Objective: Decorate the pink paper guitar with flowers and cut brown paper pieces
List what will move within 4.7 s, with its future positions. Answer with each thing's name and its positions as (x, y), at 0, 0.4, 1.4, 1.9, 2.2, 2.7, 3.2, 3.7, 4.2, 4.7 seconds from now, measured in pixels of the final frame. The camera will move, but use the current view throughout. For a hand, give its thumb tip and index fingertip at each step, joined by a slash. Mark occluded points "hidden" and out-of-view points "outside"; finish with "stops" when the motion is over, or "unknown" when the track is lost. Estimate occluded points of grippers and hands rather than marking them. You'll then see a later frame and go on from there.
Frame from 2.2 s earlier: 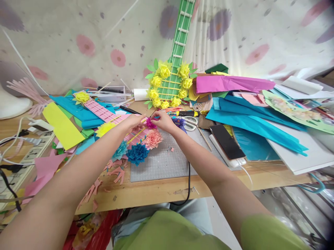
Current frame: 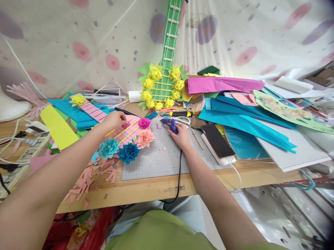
blue hot glue gun: (171, 125) (170, 124) (157, 126) (154, 118) (153, 120) (155, 117) (154, 117) (162, 122) (157, 127) (156, 126)
small magenta paper petal: hidden hidden (135, 128) (141, 130) (141, 132) (144, 130) (144, 129) (134, 130) stops
left hand: (128, 123)/(125, 123) (133, 123)/(131, 121) (136, 129)/(133, 129) (140, 130)/(142, 129) (141, 132)/(144, 132) (143, 128)/(141, 130) (144, 129)/(141, 128) (136, 129)/(128, 127) (134, 129)/(126, 129) (134, 129)/(126, 130)
right hand: (168, 130)/(172, 129) (168, 128)/(172, 128) (152, 132)/(153, 131) (143, 127)/(147, 123) (143, 133)/(146, 126) (144, 130)/(151, 123) (144, 129)/(150, 124) (157, 127)/(159, 131) (152, 133)/(154, 134) (151, 133)/(153, 133)

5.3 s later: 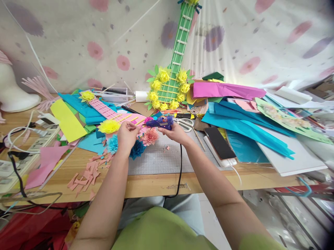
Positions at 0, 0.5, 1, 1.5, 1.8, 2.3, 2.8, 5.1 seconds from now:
blue hot glue gun: (163, 124) (163, 126) (174, 125) stops
left hand: (142, 127)/(134, 127) (140, 125)/(132, 125) (139, 118)/(133, 116) (137, 120)/(133, 117) (135, 123)/(131, 120) (136, 119)/(131, 117) (140, 122)/(136, 120) unknown
right hand: (157, 129)/(159, 129) (158, 131)/(160, 131) (169, 126)/(172, 127) (170, 126)/(174, 127) (170, 126)/(178, 121) (144, 122)/(149, 109) (149, 123)/(149, 111) (149, 123)/(150, 113)

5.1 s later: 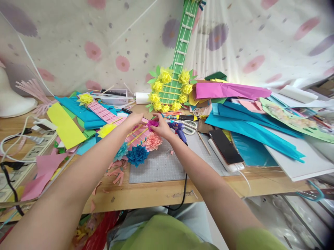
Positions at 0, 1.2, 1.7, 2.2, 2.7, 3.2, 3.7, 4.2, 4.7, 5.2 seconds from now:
right hand: (151, 126)/(152, 116) (175, 134)/(180, 129) stops

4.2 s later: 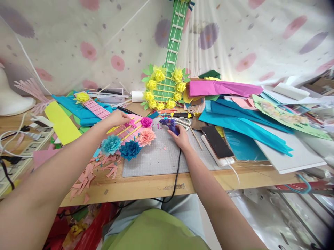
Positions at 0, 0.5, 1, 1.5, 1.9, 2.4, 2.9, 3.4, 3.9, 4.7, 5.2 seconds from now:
blue hot glue gun: (170, 125) (170, 125) (170, 125) (170, 125) (171, 120) (157, 124) (157, 124) (170, 120) (174, 124) stops
small magenta paper petal: hidden hidden hidden (132, 120) (136, 126) (137, 126) (136, 125) (137, 127) hidden hidden hidden
right hand: (168, 130)/(173, 126) (168, 130)/(173, 126) (168, 130)/(173, 126) (166, 130)/(171, 125) (166, 123)/(168, 124) (150, 130)/(151, 128) (150, 129)/(151, 127) (163, 123)/(166, 127) (169, 125)/(170, 127) stops

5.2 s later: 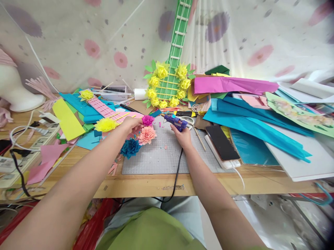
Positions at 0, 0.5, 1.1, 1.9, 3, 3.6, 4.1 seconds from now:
blue hot glue gun: (176, 123) (177, 123) (176, 123) (176, 124) (161, 122) stops
left hand: (146, 123)/(141, 124) (142, 122)/(141, 121) (128, 117)/(127, 117) (135, 125)/(133, 126) (137, 125)/(135, 125) stops
right hand: (171, 125)/(172, 126) (171, 125)/(173, 126) (171, 125)/(173, 125) (170, 126)/(172, 126) (154, 126)/(157, 130) (152, 127)/(157, 130) (154, 124)/(158, 128)

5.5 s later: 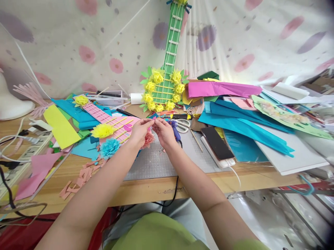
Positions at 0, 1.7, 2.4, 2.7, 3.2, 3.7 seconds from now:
left hand: (157, 121)/(152, 121) (150, 124)/(150, 121) (151, 124)/(150, 121) (149, 124)/(150, 121) (149, 122)/(149, 119) (123, 113)/(124, 112)
right hand: (155, 120)/(157, 121) (153, 128)/(155, 125) (152, 125)/(154, 124) (152, 129)/(153, 124) (151, 128)/(152, 121) (155, 130)/(155, 128)

